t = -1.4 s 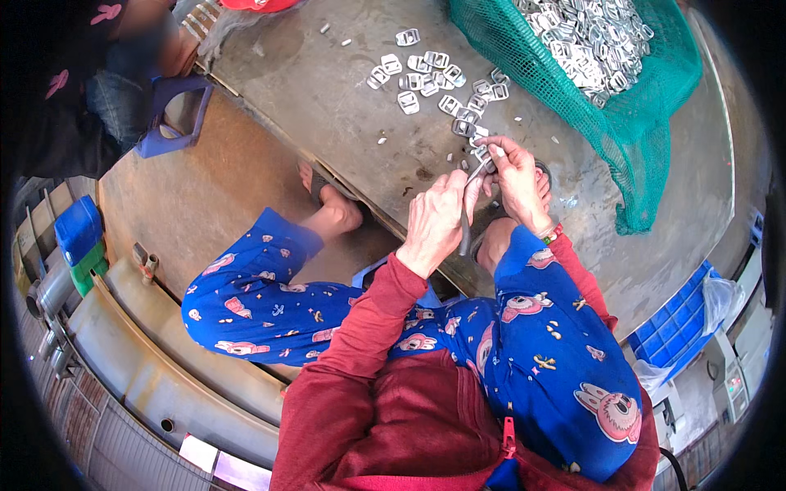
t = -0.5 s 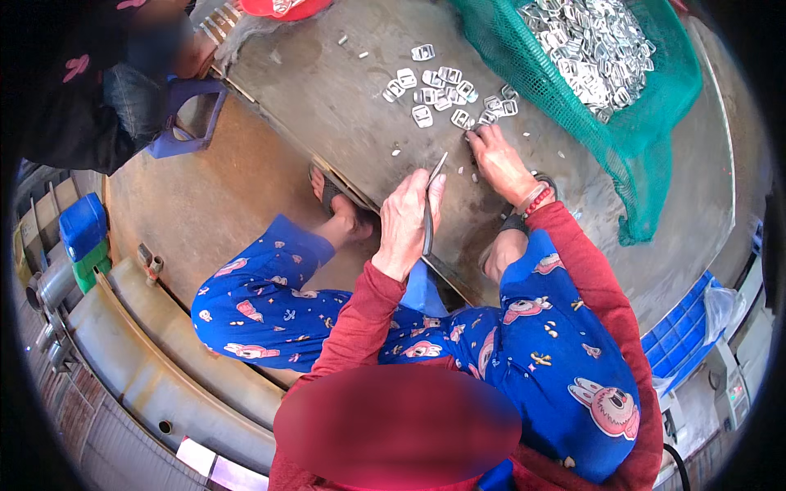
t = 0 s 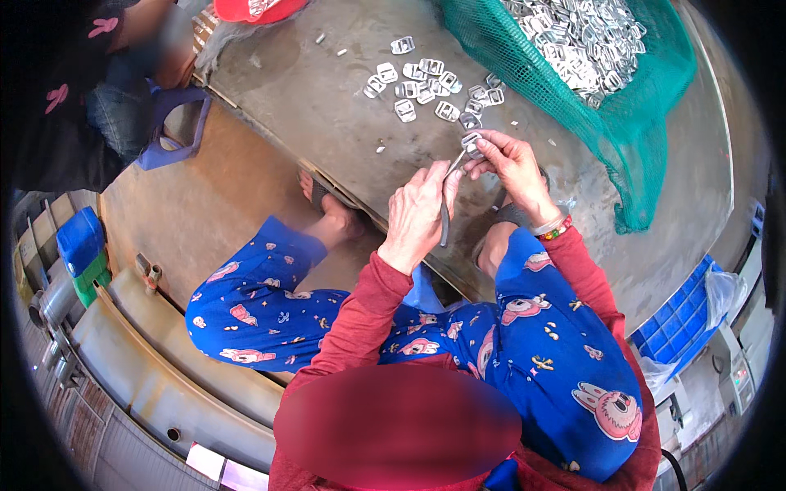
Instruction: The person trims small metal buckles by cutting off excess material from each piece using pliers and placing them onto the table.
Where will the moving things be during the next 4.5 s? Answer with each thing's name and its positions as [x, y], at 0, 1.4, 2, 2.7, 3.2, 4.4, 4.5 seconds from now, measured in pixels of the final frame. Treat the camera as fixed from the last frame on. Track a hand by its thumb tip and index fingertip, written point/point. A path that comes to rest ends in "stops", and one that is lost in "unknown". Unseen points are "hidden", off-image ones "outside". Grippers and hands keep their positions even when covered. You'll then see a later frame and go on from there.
dark-handled pliers: [446, 196] [433, 195] [463, 195] [464, 197] [459, 210] [456, 200] [452, 193]
small metal buckle: [472, 144] [515, 137] [499, 180] [497, 171] [497, 164] [490, 169] [488, 161]
left hand: [453, 178]/[447, 169] [451, 165]/[447, 170] [489, 186]/[484, 165] [485, 181]/[482, 160] [485, 206]/[472, 191] [478, 178]/[470, 165] [475, 175]/[466, 162]
right hand: [479, 142]/[465, 136] [530, 141]/[521, 118] [494, 175]/[480, 172] [499, 161]/[493, 163] [510, 159]/[500, 133] [502, 166]/[496, 139] [502, 163]/[494, 137]

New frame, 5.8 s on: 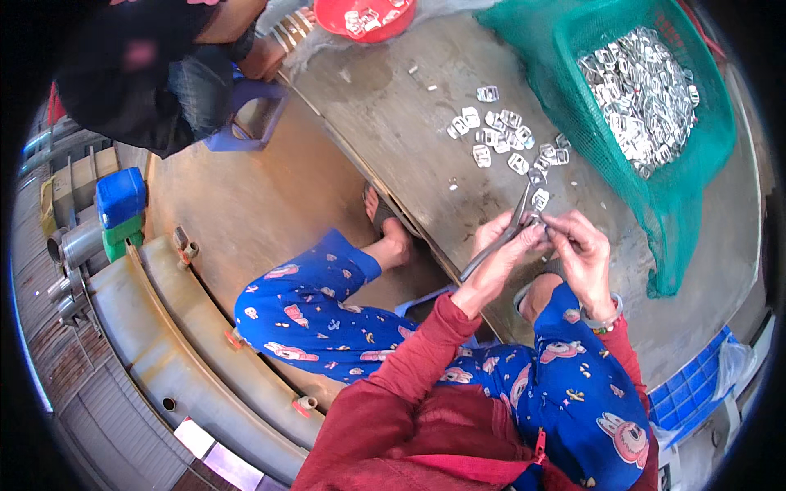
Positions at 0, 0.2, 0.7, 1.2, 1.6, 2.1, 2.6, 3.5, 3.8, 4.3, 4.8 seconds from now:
dark-handled pliers: [507, 232] [503, 237] [516, 241] [522, 248] [521, 242] [524, 242] [519, 243] [472, 224] [506, 234] [511, 243] [513, 243]
small metal buckle: [536, 221] [538, 227] [553, 232] [553, 231] [554, 229] [559, 235] [555, 235] hidden hidden hidden hidden
small metal buckle: [540, 199] [540, 199] [540, 199] [540, 199] [540, 199] [540, 199] [540, 199] [541, 199] [548, 199] [555, 204] [540, 203]
left hand: [541, 228]/[542, 215] [542, 233]/[543, 216] [552, 237]/[553, 221] [552, 231]/[550, 221] [555, 234]/[556, 225] [551, 234]/[554, 224] [550, 236]/[549, 216] [492, 213]/[491, 206] [524, 221]/[517, 206] [532, 231]/[528, 215] [526, 232]/[523, 223]
right hand: [553, 234]/[544, 218] [559, 235]/[551, 223] [558, 235]/[557, 224] [562, 234]/[558, 227] [561, 234]/[559, 227] [558, 242]/[556, 224] [560, 235]/[558, 221] [536, 205]/[551, 190] [547, 206]/[543, 187] [552, 209]/[550, 191] [549, 209]/[541, 201]

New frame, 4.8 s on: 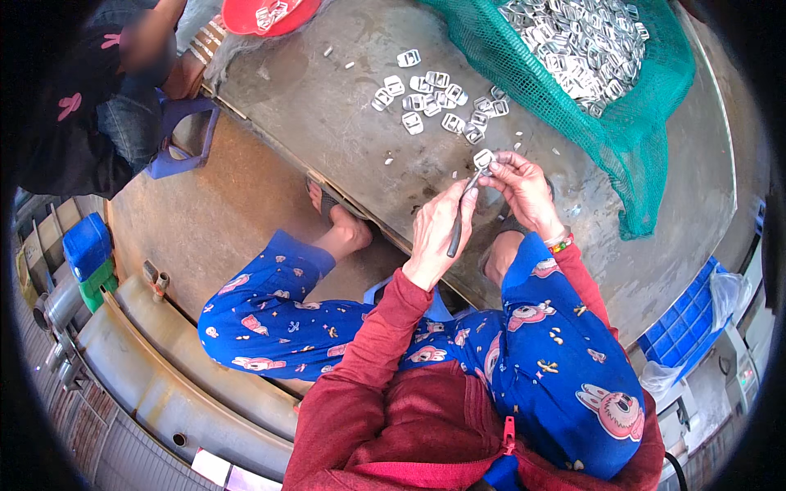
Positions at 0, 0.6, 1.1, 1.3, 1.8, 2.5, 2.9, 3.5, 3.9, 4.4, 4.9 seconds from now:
dark-handled pliers: [461, 206] [470, 214] [480, 213] [464, 208] [475, 210] [466, 205] [474, 203] [453, 214] [461, 215] stops
small metal buckle: [484, 160] [475, 181] [498, 161] [493, 169] [495, 165] [486, 174] [491, 171] [489, 168] [481, 177] [482, 189] [492, 181]
left hand: [473, 192]/[468, 183] [472, 193]/[466, 197] [485, 197]/[471, 196] [477, 192]/[465, 191] [482, 197]/[473, 195] [478, 190]/[473, 191] [490, 189]/[486, 191] [469, 198]/[463, 195] [470, 199]/[461, 200] [472, 207]/[465, 212] [476, 193]/[468, 206]
right hand: [495, 164]/[486, 156] [485, 187]/[476, 168] [504, 166]/[497, 152] [508, 164]/[498, 152] [499, 167]/[496, 156] [493, 171]/[478, 165] [502, 167]/[488, 159] [492, 175]/[489, 149] [490, 174]/[483, 166] [486, 175]/[476, 184] [500, 174]/[485, 176]

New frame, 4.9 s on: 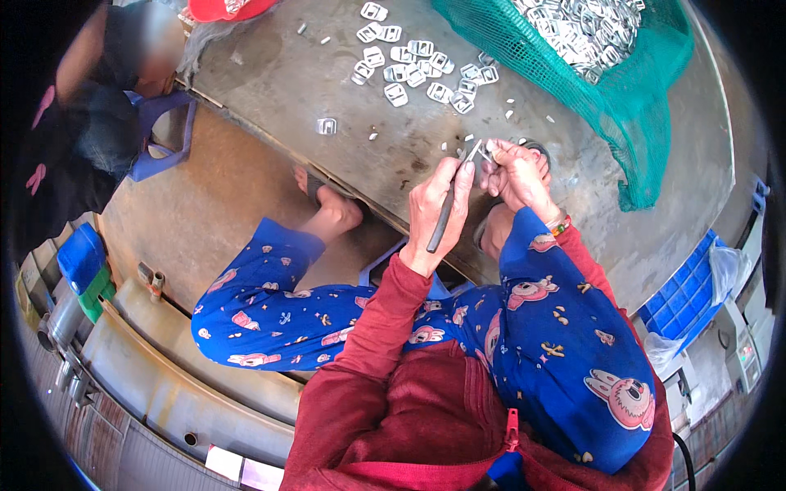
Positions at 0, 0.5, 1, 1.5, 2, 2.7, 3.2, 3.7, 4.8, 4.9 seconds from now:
dark-handled pliers: [450, 196] [421, 191] [419, 192] [451, 180] [454, 183] [399, 190] [419, 187] [439, 167] stops
small metal buckle: [485, 153] [641, 58] hidden hidden hidden hidden hidden hidden hidden hidden
small metal buckle: [462, 102] [462, 102] [468, 95] [475, 133] [475, 141] hidden hidden hidden hidden hidden
small metal buckle: [440, 93] [440, 93] [440, 93] [440, 93] [440, 93] [440, 93] [445, 90] [461, 111] [466, 122] [461, 127]
left hand: [468, 167]/[460, 181] [432, 176]/[419, 190] [430, 174]/[417, 185] [462, 164]/[454, 165] [466, 168]/[455, 171] [413, 159]/[413, 172] [433, 161]/[426, 172] [450, 147]/[440, 155] [444, 153]/[437, 164] [447, 153]/[437, 164]
right hand: [492, 146]/[477, 148] [626, 80]/[627, 63] [465, 107]/[471, 90] [485, 142]/[477, 126] [483, 139]/[472, 135] [581, 77]/[590, 51] [448, 103]/[448, 91] [470, 115]/[458, 109] [476, 123]/[464, 114] [471, 127]/[459, 120]

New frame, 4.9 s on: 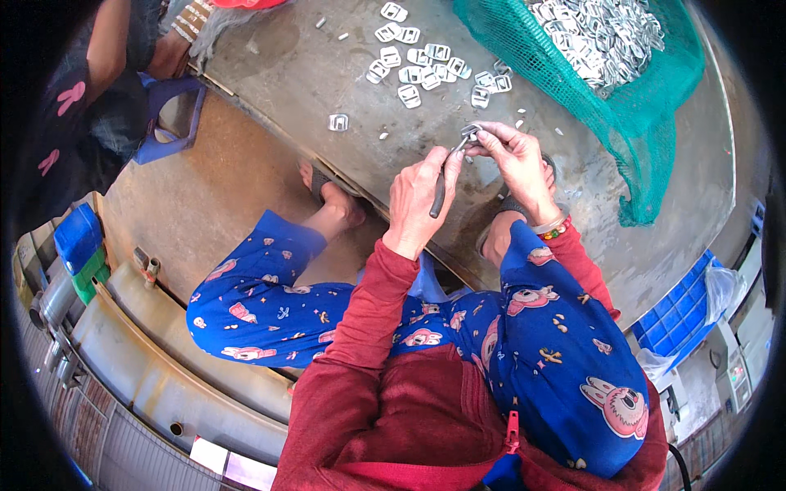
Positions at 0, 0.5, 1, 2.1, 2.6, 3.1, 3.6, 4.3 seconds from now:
dark-handled pliers: [443, 176] [426, 180] [413, 176] [464, 184] [441, 182] [424, 184] [397, 194] [432, 177]
small metal buckle: [480, 97] [480, 97] [480, 97] [477, 150] [485, 151] hidden hidden hidden
small metal buckle: [410, 96] [410, 96] [410, 96] [410, 96] [410, 96] [410, 96] [435, 103] [480, 129]
left hand: [456, 158]/[446, 168] [456, 156]/[453, 171] [429, 152]/[421, 168] [468, 168]/[453, 175] [462, 157]/[455, 166] [432, 167]/[420, 181] [406, 178]/[396, 191] [447, 157]/[434, 170]
right hand: [481, 133]/[470, 125] [504, 135]/[501, 123] [507, 83]/[516, 64] [479, 155]/[471, 136] [492, 137]/[481, 128] [493, 76]/[489, 53] [436, 101]/[433, 87] [484, 124]/[462, 116]

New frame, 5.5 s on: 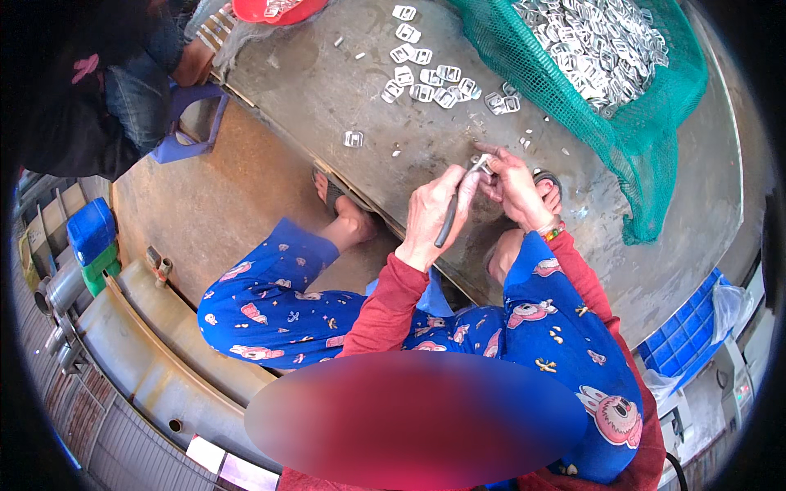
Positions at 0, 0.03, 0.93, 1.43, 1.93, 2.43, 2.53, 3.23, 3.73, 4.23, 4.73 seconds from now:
dark-handled pliers: [456, 200] [452, 197] [448, 200] [416, 192] [431, 198] [446, 189] [446, 190] [449, 192] [456, 203] [433, 194] [439, 197]
small metal buckle: [483, 164] [481, 165] [472, 159] [684, 49] hidden hidden hidden hidden hidden hidden hidden
small metal buckle: [495, 102] [495, 102] [495, 102] [495, 102] [503, 106] [486, 148] [487, 143] [478, 149] [485, 160] [505, 141] hidden
left hand: [475, 177]/[463, 184] [471, 176]/[460, 183] [456, 176]/[452, 179] [430, 173]/[421, 185] [446, 179]/[434, 187] [465, 168]/[457, 165] [466, 170]/[457, 167] [465, 177]/[459, 171] [471, 184]/[466, 181] [452, 172]/[442, 183] [452, 179]/[443, 186]
right hand: [487, 157]/[473, 149] [487, 158]/[475, 147] [480, 162]/[469, 147] [656, 96]/[669, 80] [505, 107]/[502, 93] [491, 149]/[480, 141] [495, 147]/[482, 134] [482, 159]/[475, 137] [489, 151]/[472, 153] [528, 145]/[521, 118] [491, 111]/[501, 98]

